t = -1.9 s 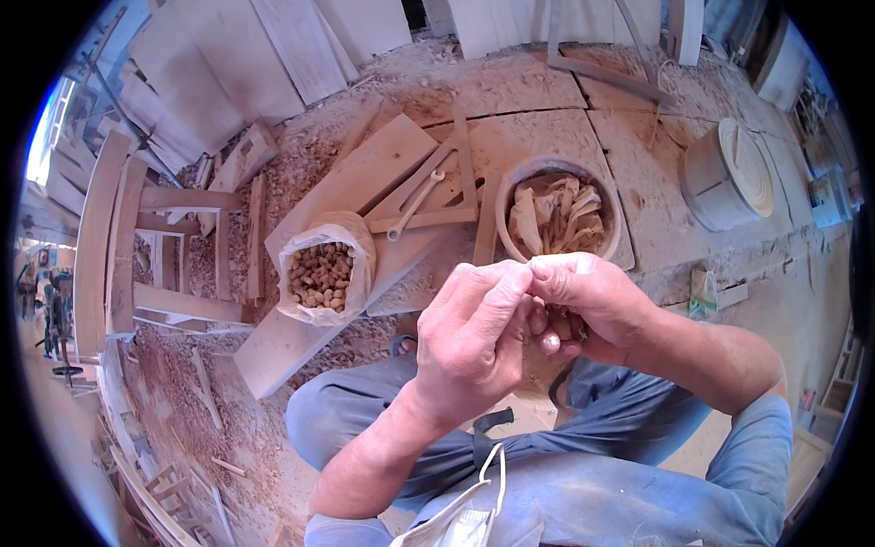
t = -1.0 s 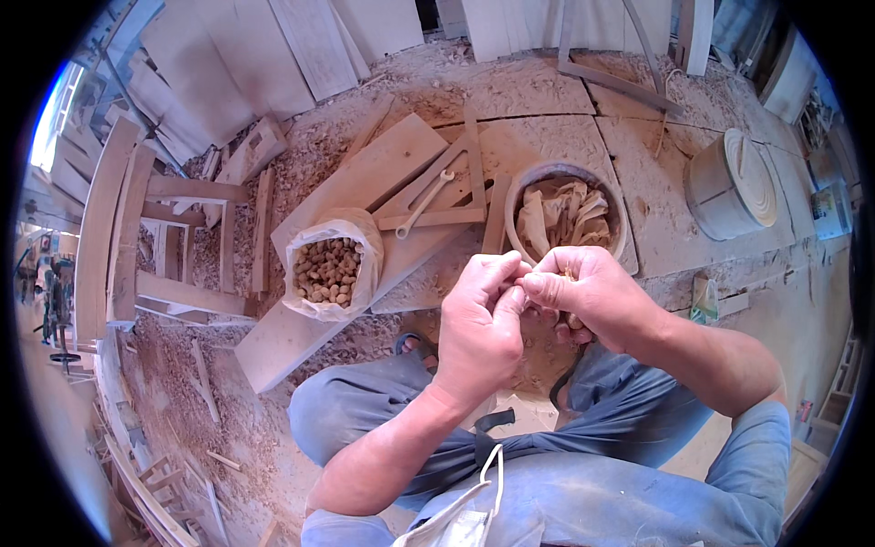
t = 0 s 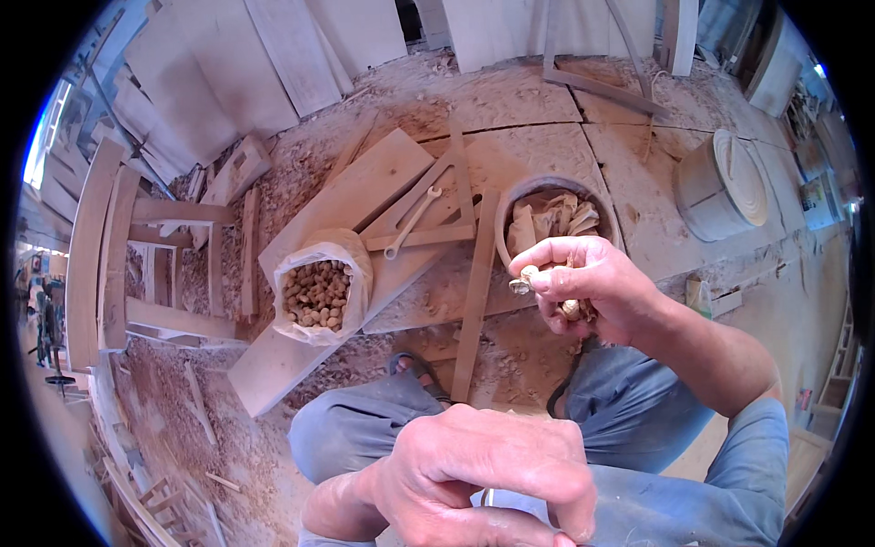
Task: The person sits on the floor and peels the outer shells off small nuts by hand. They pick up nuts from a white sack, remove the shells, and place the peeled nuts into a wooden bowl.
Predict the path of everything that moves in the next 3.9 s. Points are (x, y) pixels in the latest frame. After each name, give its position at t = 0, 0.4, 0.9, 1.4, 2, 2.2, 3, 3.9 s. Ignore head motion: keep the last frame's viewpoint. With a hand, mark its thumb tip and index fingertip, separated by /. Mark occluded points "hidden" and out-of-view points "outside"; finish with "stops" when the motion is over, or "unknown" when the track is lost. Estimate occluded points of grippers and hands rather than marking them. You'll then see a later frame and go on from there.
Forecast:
handful of unshelled peanuts: (574, 309) (571, 312) (570, 348) (556, 331) (539, 310) (534, 303) (538, 309) hidden
single tan peanut: (524, 280) (518, 285) (519, 329) (507, 324) hidden hidden hidden (507, 314)
left hand: outside/(598, 504) (547, 422)/(548, 402) (502, 346)/(529, 314) (498, 339)/(508, 300) (513, 331)/(511, 291) (514, 340)/(520, 313) (516, 342)/(515, 350) (477, 302)/(516, 290)
right hand: (533, 281)/(518, 273) (527, 288)/(506, 280) (534, 339)/(520, 348) (511, 310)/(520, 320) (510, 328)/(509, 315) (512, 325)/(511, 317) (510, 336)/(507, 328) (537, 371)/(529, 351)

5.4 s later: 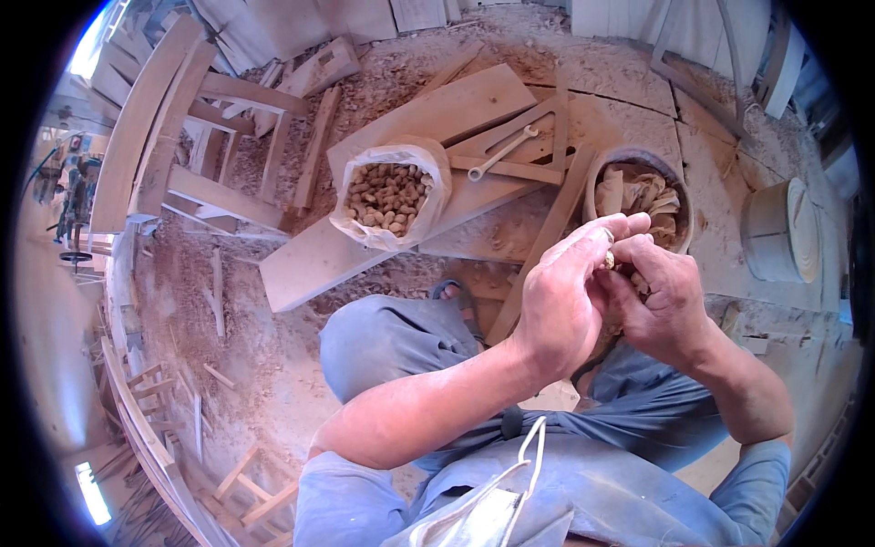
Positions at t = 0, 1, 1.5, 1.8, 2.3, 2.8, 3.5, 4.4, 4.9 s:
handful of unshelled peanuts: (638, 283) (650, 284) (655, 285) (642, 298) (653, 315) (650, 301) hidden hidden hidden
single tan peanut: hidden hidden hidden (631, 278) (625, 248) (623, 243) (625, 266) (622, 252) (610, 255)
left hand: (593, 239)/(627, 219) (641, 295)/(647, 268) (631, 268)/(641, 238) (626, 282)/(639, 228) (617, 255)/(600, 188) (620, 269)/(615, 211) (596, 231)/(601, 201) (623, 259)/(622, 227) (613, 257)/(595, 213)
right hand: (605, 278)/(611, 266) (668, 482)/(653, 473) (673, 214)/(614, 217) (651, 216)/(599, 223) (631, 256)/(619, 261) (637, 247)/(621, 262) (635, 274)/(624, 286) (624, 263)/(612, 242) (629, 270)/(623, 247)

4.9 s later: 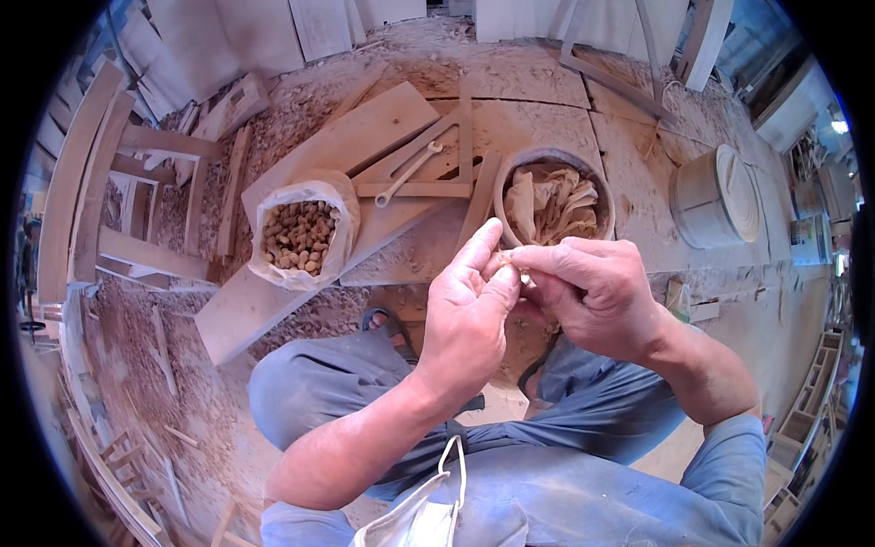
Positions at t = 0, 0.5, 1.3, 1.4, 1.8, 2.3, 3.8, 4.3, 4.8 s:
handful of unshelled peanuts: hidden hidden hidden hidden hidden hidden (536, 301) (549, 306) (552, 317)
single tan peanut: (514, 267) (523, 266) (535, 262) (536, 262) (528, 261) (612, 464) hidden hidden hidden
left hand: (517, 269)/(496, 224) (526, 277)/(507, 225) (526, 277)/(519, 234) (526, 275)/(519, 232) (522, 274)/(507, 223) (585, 477)/(640, 378) (537, 308)/(565, 265) (530, 304)/(564, 247) (510, 280)/(535, 199)
right hand: (535, 279)/(523, 257) (539, 279)/(524, 258) (543, 266)/(538, 284) (544, 263)/(541, 283) (541, 273)/(543, 288) (554, 242)/(552, 252) (537, 235)/(491, 261) (538, 226)/(495, 266) (539, 238)/(506, 285)

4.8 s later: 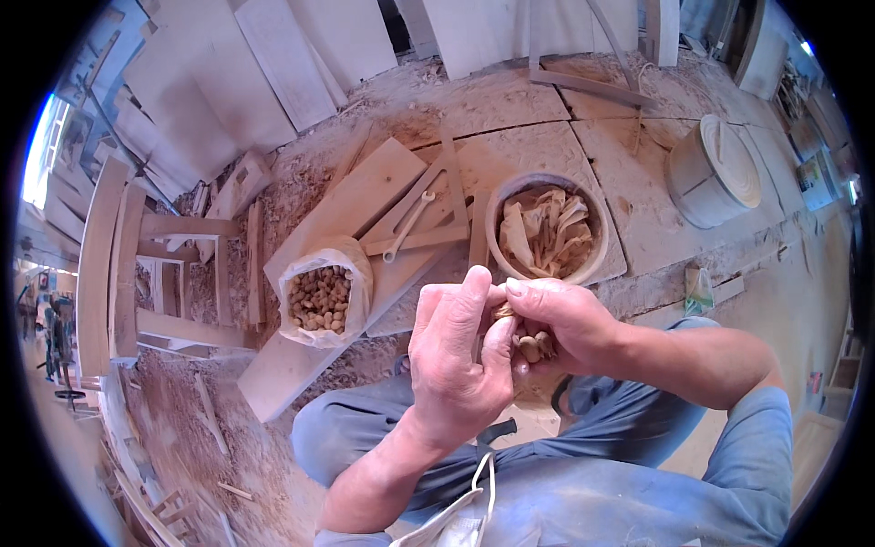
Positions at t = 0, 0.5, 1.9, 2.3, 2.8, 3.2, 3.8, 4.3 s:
handful of unshelled peanuts: (535, 345) (537, 346) (549, 333) hidden hidden hidden (553, 272) (537, 291)
single tan peanut: (503, 310) (505, 306) (510, 294) (513, 298) (501, 305) (482, 251) (496, 239) (508, 230)
left hand: (491, 318)/(481, 253) (492, 321)/(444, 253) (502, 319)/(461, 252) (502, 319)/(471, 262) (488, 324)/(466, 266) (470, 272)/(464, 229) (530, 217)/(526, 199) (497, 233)/(514, 211)
right hand: (509, 277)/(489, 323) (522, 271)/(500, 323) (519, 299)/(510, 295) (512, 310)/(507, 295) (504, 321)/(501, 306) (488, 264)/(487, 259) (538, 191)/(513, 241) (522, 204)/(513, 265)

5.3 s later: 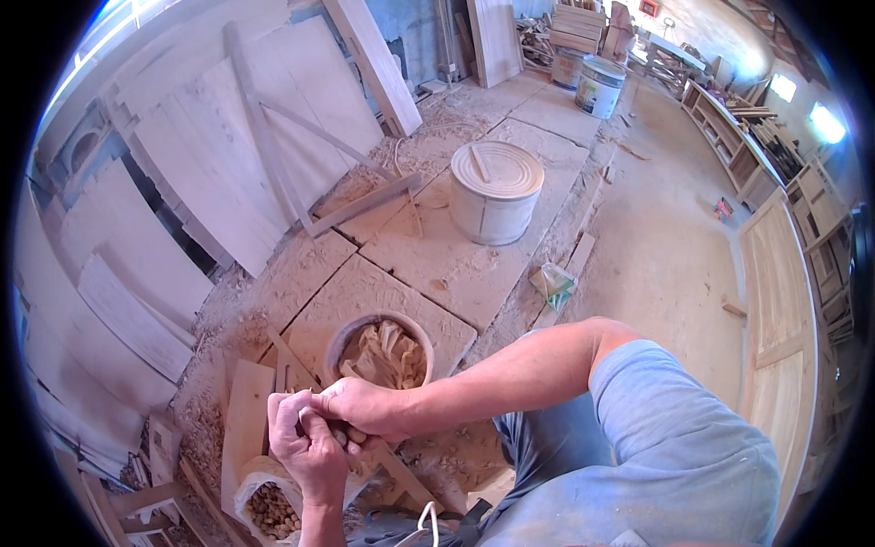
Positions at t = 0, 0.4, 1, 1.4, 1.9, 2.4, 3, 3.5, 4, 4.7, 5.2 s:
handful of unshelled peanuts: (350, 435) (346, 433) (339, 431) (346, 428) (342, 430) (337, 432) hidden hidden hidden (385, 435) (398, 419)
single tan peanut: (310, 400) (311, 393) (291, 385) (295, 380) (301, 381) (307, 381) (302, 395) hidden hidden (339, 433) hidden
left hand: (307, 409)/(314, 401) (311, 412)/(318, 407) (279, 404)/(283, 386) (292, 396)/(286, 378) (282, 398)/(285, 377) (281, 390)/(306, 379) (271, 400)/(266, 371) (285, 398)/(275, 372) (323, 437)/(303, 415) (337, 441)/(241, 384) (337, 457)/(246, 379)
right hand: (305, 394)/(321, 431) (311, 392)/(320, 427) (287, 385)/(303, 422) (292, 382)/(308, 419) (294, 392)/(303, 420) (293, 389)/(306, 414) (289, 396)/(285, 403) (299, 375)/(323, 416) (320, 416)/(362, 449) (329, 407)/(380, 448) (384, 455)/(373, 437)

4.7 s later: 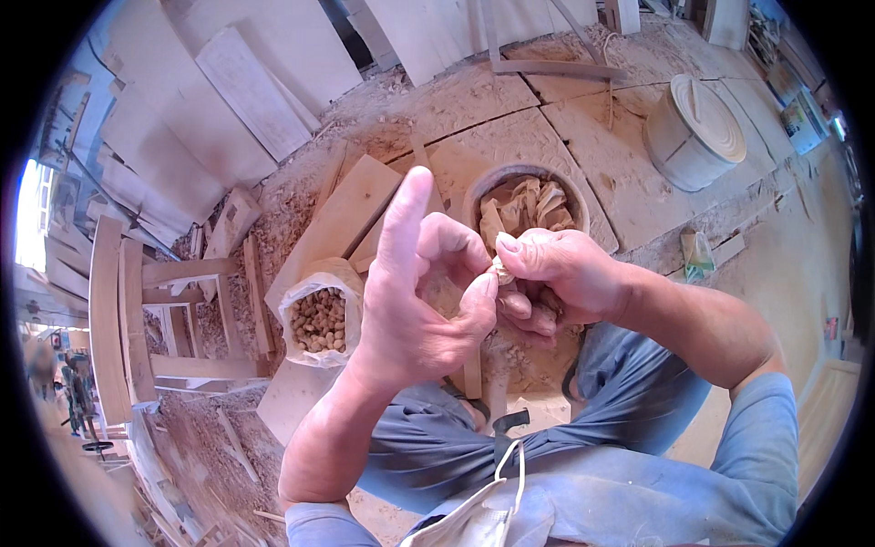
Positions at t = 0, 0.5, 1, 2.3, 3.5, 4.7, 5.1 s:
handful of unshelled peanuts: (544, 297) (556, 287) (566, 279) (540, 295) (543, 291) hidden hidden
left hand: (485, 278)/(412, 158) (493, 297)/(413, 159) (548, 528)/(617, 320) (525, 295)/(533, 223) (485, 268)/(446, 187) (510, 298)/(476, 206) (502, 284)/(470, 202)
right hand: (499, 235)/(525, 309) (513, 318)/(502, 293) (516, 241)/(508, 256) (508, 220)/(484, 254) (495, 241)/(485, 270) (492, 259)/(503, 292) (505, 233)/(506, 281)

